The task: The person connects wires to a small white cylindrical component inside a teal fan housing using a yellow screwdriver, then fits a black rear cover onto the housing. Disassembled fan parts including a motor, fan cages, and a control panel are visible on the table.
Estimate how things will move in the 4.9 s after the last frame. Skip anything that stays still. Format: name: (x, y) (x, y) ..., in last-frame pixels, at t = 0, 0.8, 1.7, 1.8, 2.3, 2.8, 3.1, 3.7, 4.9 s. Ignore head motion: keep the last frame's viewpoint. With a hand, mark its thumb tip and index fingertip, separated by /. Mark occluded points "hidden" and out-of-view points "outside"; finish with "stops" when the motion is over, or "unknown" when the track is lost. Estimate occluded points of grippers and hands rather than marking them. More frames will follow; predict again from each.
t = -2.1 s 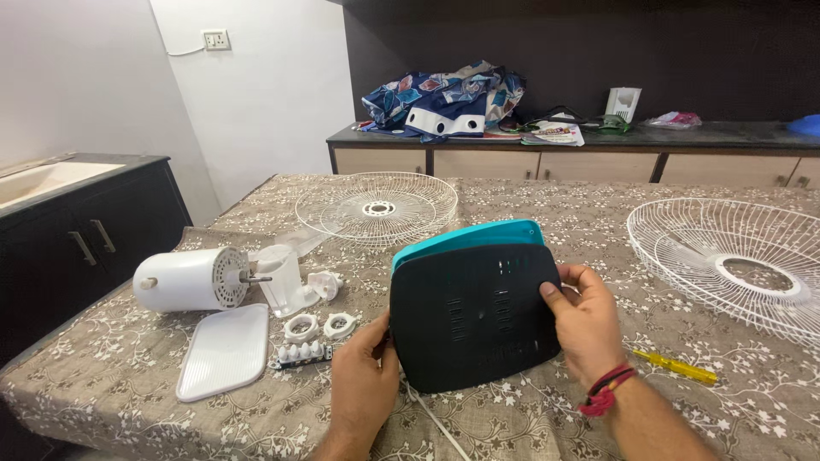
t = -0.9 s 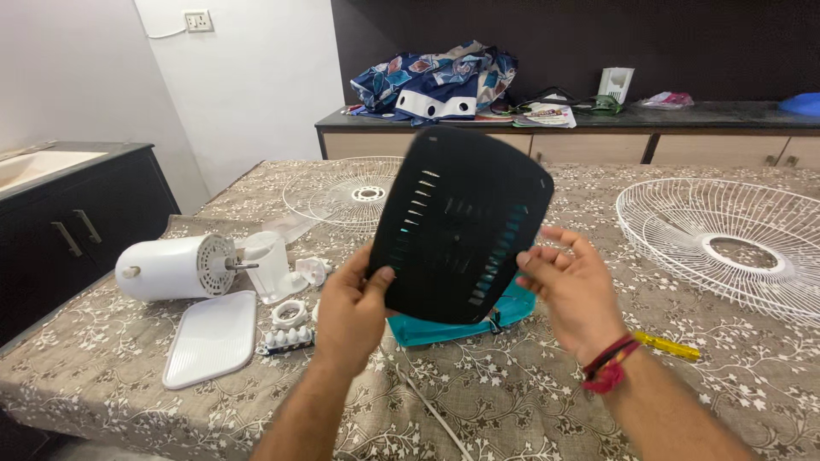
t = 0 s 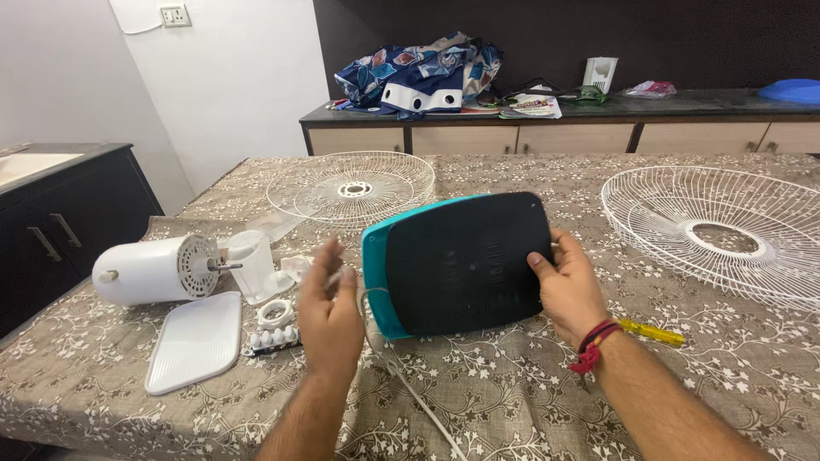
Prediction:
black vented plastic cover: (468, 264) (445, 296) (465, 268) (465, 267) (461, 266) (455, 261) (456, 270) (455, 269) (446, 274)
left hand: (350, 268)/(335, 236) (372, 305)/(366, 261) (383, 306)/(372, 264) (390, 310)/(372, 265) (394, 316)/(375, 270) (380, 311)/(367, 266) (388, 317)/(368, 266) (396, 309)/(366, 256) (384, 311)/(356, 256)
right hand: (531, 254)/(531, 229) (519, 258)/(527, 250) (516, 260)/(536, 255) (513, 260)/(536, 253) (496, 274)/(548, 219) (509, 298)/(538, 233) (503, 293)/(528, 239) (504, 286)/(530, 232) (495, 293)/(514, 238)

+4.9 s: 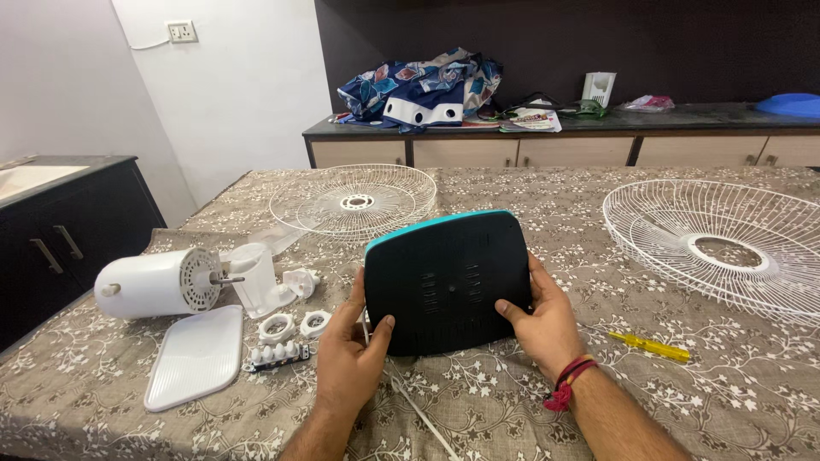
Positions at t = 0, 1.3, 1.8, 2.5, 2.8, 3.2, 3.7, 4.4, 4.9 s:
black vented plastic cover: (448, 286) (448, 286) (449, 286) (443, 290) (443, 288) (450, 287) (465, 280) (454, 315) (459, 309)
left hand: (387, 323)/(359, 267) (391, 319)/(358, 274) (399, 312)/(354, 256) (387, 316)/(355, 279) (390, 314)/(359, 289) (395, 323)/(376, 298) (393, 334)/(384, 293) (387, 337)/(382, 293) (386, 339)/(380, 301)
right hand: (497, 305)/(516, 249) (500, 292)/(515, 250) (501, 293)/(502, 273) (494, 298)/(503, 269) (494, 298)/(502, 267) (502, 296)/(512, 271) (517, 288)/(520, 274) (508, 294)/(520, 278) (530, 283)/(528, 277)

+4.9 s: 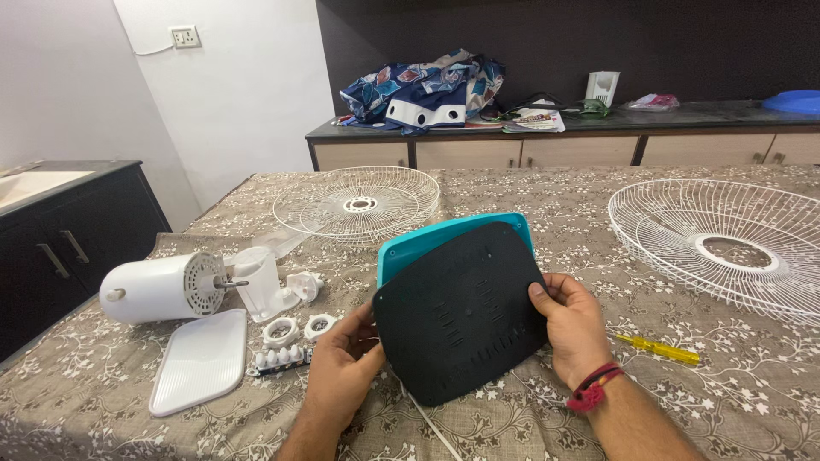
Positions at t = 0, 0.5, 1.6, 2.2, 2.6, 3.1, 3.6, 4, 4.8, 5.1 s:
black vented plastic cover: (463, 312) (491, 294) (440, 258) (469, 300) (465, 299) (455, 294) (450, 299) (450, 303) (546, 237) (535, 274)
white cylindrical capacitor with wires: hidden hidden hidden hidden hidden hidden hidden hidden (465, 308) (465, 291)
left hand: (389, 343)/(383, 304) (379, 329)/(359, 291) (404, 307)/(386, 289) (407, 325)/(352, 278) (406, 320)/(370, 275) (399, 312)/(357, 270) (390, 316)/(363, 275) (393, 318)/(364, 291) (378, 271)/(346, 239) (376, 275)/(371, 267)
right hand: (534, 285)/(532, 280) (566, 266)/(569, 253) (500, 303)/(495, 279) (531, 286)/(535, 247) (526, 280)/(536, 263) (521, 278)/(526, 260) (513, 286)/(512, 259) (511, 292)/(523, 259) (576, 253)/(574, 243) (569, 295)/(555, 288)

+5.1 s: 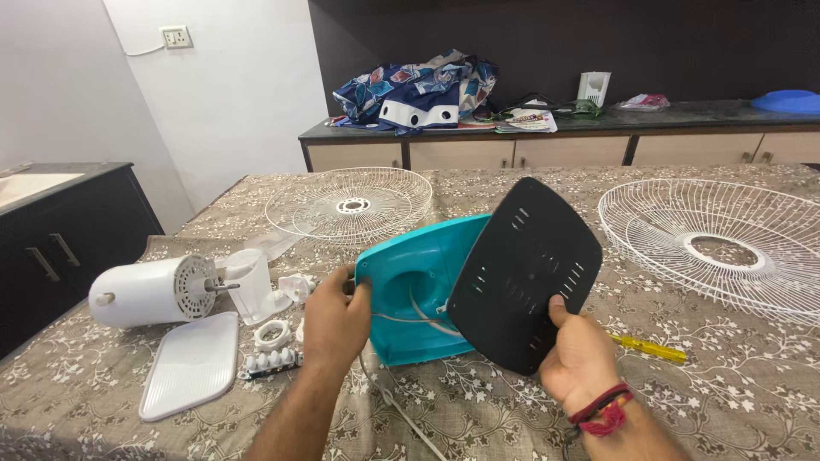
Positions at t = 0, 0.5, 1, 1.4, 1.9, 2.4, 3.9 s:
black vented plastic cover: (525, 275) (551, 265) (522, 324) (531, 333) stops
teal fan base housing: (429, 291) (429, 263) (413, 266) (440, 277) stops
white cylindrical capacitor with wires: (454, 293) (453, 270) (436, 269) (466, 289) (471, 289) (458, 284) (436, 290)
white power cord: (389, 400) (423, 402) (421, 401) (422, 410) stops
left hand: (365, 278)/(361, 269) (369, 316)/(346, 278) (365, 324)/(339, 298) (375, 330)/(354, 295) (377, 328)/(361, 289) stops
right hand: (558, 295)/(545, 288) (575, 283)/(565, 276) (553, 296)/(565, 263) (482, 309)/(484, 275) (479, 306)/(474, 278) (492, 291)/(458, 270) (442, 316)/(448, 270)

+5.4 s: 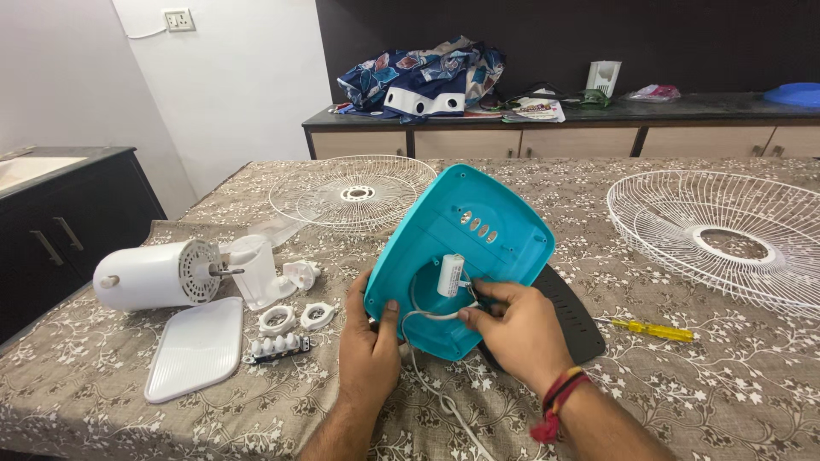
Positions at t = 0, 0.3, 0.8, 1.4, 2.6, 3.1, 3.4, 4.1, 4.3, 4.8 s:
black vented plastic cover: (542, 320) (542, 320) (542, 320) (542, 320) (542, 320) (542, 320) (537, 324) (583, 258) (606, 214) (546, 261)
teal fan base housing: (457, 261) (455, 261) (457, 261) (462, 261) (464, 264) (465, 262) (477, 263) (463, 270) (463, 288) (452, 291)
white cylindrical capacitor with wires: (450, 275) (449, 274) (452, 272) (457, 274) (457, 277) (457, 275) (471, 272) (451, 277) (453, 293) (447, 298)
white power cord: (441, 397) (443, 399) (445, 398) (448, 401) (453, 402) (452, 404) (454, 399) (435, 386) (423, 388) (424, 382)
left hand: (391, 303)/(373, 270) (391, 304)/(373, 269) (394, 304)/(375, 268) (407, 307)/(377, 270) (408, 307)/(380, 271) (407, 306)/(378, 273) (421, 314)/(392, 276) (392, 306)/(377, 282) (385, 305)/(375, 283) (381, 296)/(374, 279)
right hand: (465, 315)/(479, 285) (460, 303)/(463, 289) (460, 311)/(469, 294) (458, 297)/(462, 292) (449, 306)/(464, 294) (506, 306)/(531, 307) (540, 347)/(573, 290) (613, 257)/(627, 237) (666, 234)/(683, 231) (620, 246)/(622, 229)

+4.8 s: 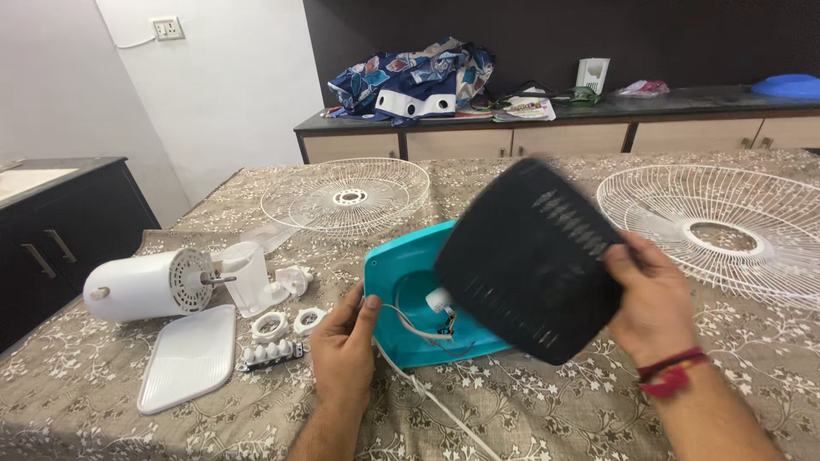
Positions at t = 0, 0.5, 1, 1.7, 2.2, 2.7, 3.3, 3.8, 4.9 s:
black vented plastic cover: (534, 261) (469, 295) (450, 294) (460, 294) (467, 295) (462, 292) (467, 275) (432, 299) (460, 295)
teal fan base housing: (442, 293) (446, 286) (444, 288) (443, 286) (449, 288) (436, 280) (444, 287) (444, 287) (456, 281)
white power cord: (418, 385) (425, 398) (425, 398) (425, 398) (402, 394) (404, 390) (401, 404) (401, 404) (415, 400)
left hand: (373, 300)/(366, 283) (361, 298)/(363, 273) (395, 313)/(365, 270) (412, 332)/(360, 276) (362, 328)/(364, 286) (355, 314)/(349, 280) (360, 321)/(356, 261) (396, 270)/(397, 248) (375, 315)/(373, 276)
right hand: (610, 243)/(611, 226) (515, 243)/(542, 234) (491, 244)/(515, 225) (508, 290)/(537, 268) (515, 290)/(542, 265) (518, 277)/(540, 238) (525, 225)/(513, 190) (495, 247)/(543, 185) (518, 266)/(537, 234)

